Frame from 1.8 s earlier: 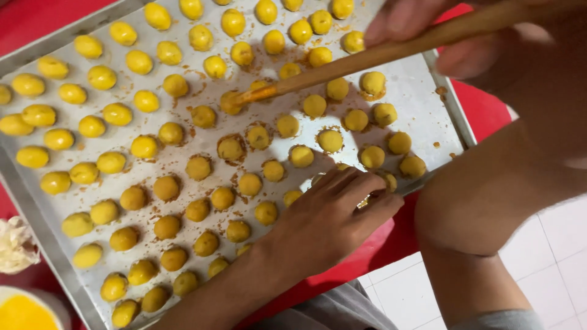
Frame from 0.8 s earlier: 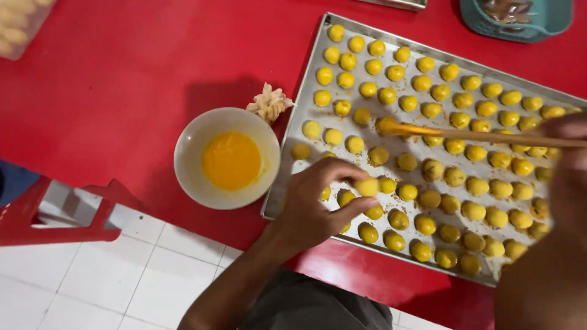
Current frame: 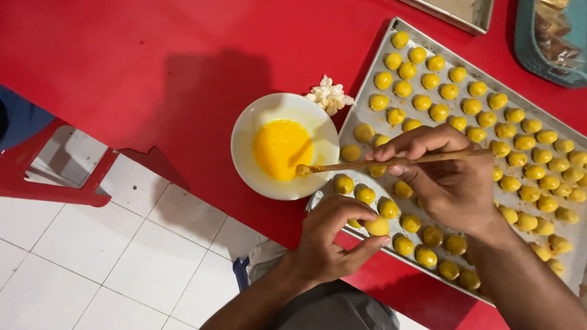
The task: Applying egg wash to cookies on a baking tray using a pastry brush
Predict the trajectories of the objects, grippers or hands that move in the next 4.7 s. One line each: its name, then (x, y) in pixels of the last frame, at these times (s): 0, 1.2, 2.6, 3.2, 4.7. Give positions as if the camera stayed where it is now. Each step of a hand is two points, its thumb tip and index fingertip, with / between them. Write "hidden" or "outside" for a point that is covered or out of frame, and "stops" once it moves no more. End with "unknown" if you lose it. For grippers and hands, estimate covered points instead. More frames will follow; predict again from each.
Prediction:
wooden-handled pastry brush: (394, 162) (388, 150) (405, 142) (404, 135) outside
round yellow cookie: (377, 225) (388, 211) (398, 214) (395, 211) outside
left hand: (387, 237)/(371, 218) (396, 223)/(392, 206) (400, 224)/(397, 203) (396, 220)/(392, 200) outside
right hand: (390, 169)/(404, 157) (386, 155)/(399, 145) (413, 137)/(427, 136) (422, 128)/(435, 145) outside

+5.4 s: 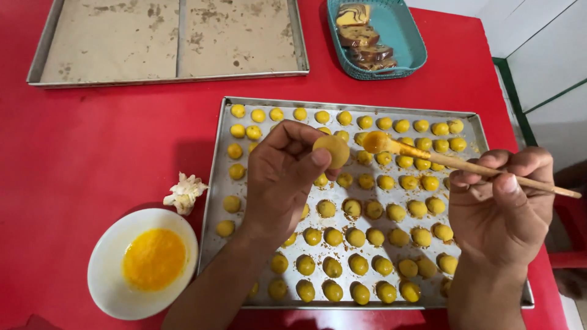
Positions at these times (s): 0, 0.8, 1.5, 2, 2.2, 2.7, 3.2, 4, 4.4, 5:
wooden-handled pastry brush: (470, 167) (473, 165) (462, 173) (459, 174) (460, 173) (459, 172) (462, 173) (465, 171) (463, 176) (460, 177)
left hand: (324, 154)/(319, 144) (331, 158)/(324, 151) (334, 160)/(316, 150) (337, 163)/(313, 154) (337, 162)/(317, 154) (332, 158)/(318, 156) (324, 154)/(318, 154) (323, 152)/(324, 143) (337, 156)/(327, 146) (343, 159)/(330, 146)
right hand: (501, 179)/(514, 173) (510, 172)/(518, 170) (497, 183)/(511, 175) (493, 183)/(512, 175) (493, 180)/(510, 175) (495, 180)/(514, 175) (495, 181)/(514, 174) (500, 179)/(522, 172) (500, 187)/(523, 182) (499, 189)/(521, 184)

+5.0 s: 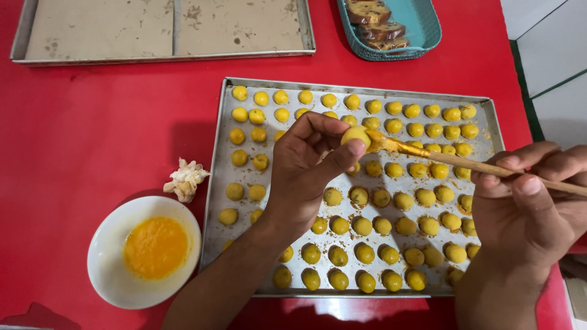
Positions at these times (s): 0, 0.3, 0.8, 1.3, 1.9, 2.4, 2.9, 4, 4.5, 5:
wooden-handled pastry brush: (479, 167) (478, 166) (477, 163) (468, 171) (464, 162) (464, 194) (463, 165) (465, 171) (463, 206) (458, 180)
round yellow cookie: (356, 141) (358, 141) (361, 138) (351, 127) (365, 135) (355, 126) (371, 138) (375, 146) (360, 137) (366, 147)
left hand: (358, 148)/(343, 133) (359, 148)/(345, 134) (353, 148)/(343, 134) (341, 138)/(332, 122) (358, 150)/(352, 125) (348, 143)/(342, 115) (364, 154)/(361, 124) (368, 157)/(371, 129) (351, 146)/(353, 118) (363, 157)/(351, 126)
right hand: (521, 180)/(546, 176) (521, 179)/(544, 175) (517, 173)/(543, 172) (495, 176)/(522, 174) (542, 196)/(537, 186) (496, 213)/(518, 240) (539, 209)/(532, 192) (541, 215)/(536, 202) (496, 225)/(505, 251) (539, 223)/(530, 212)

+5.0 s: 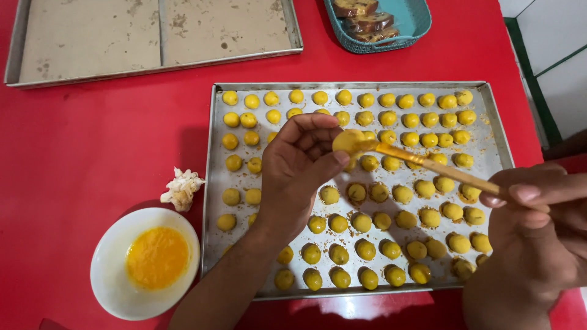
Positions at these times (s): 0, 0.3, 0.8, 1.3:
wooden-handled pastry brush: (449, 172) (447, 174) (446, 200) (450, 173)
round yellow cookie: (349, 146) (356, 152) (338, 141) (359, 162)
left hand: (346, 157)/(333, 126) (357, 167)/(339, 126) (330, 151)/(318, 118) (359, 175)/(346, 128)
right hand: (534, 211)/(525, 201) (510, 208)/(502, 197) (475, 214)/(495, 240) (534, 211)/(524, 203)

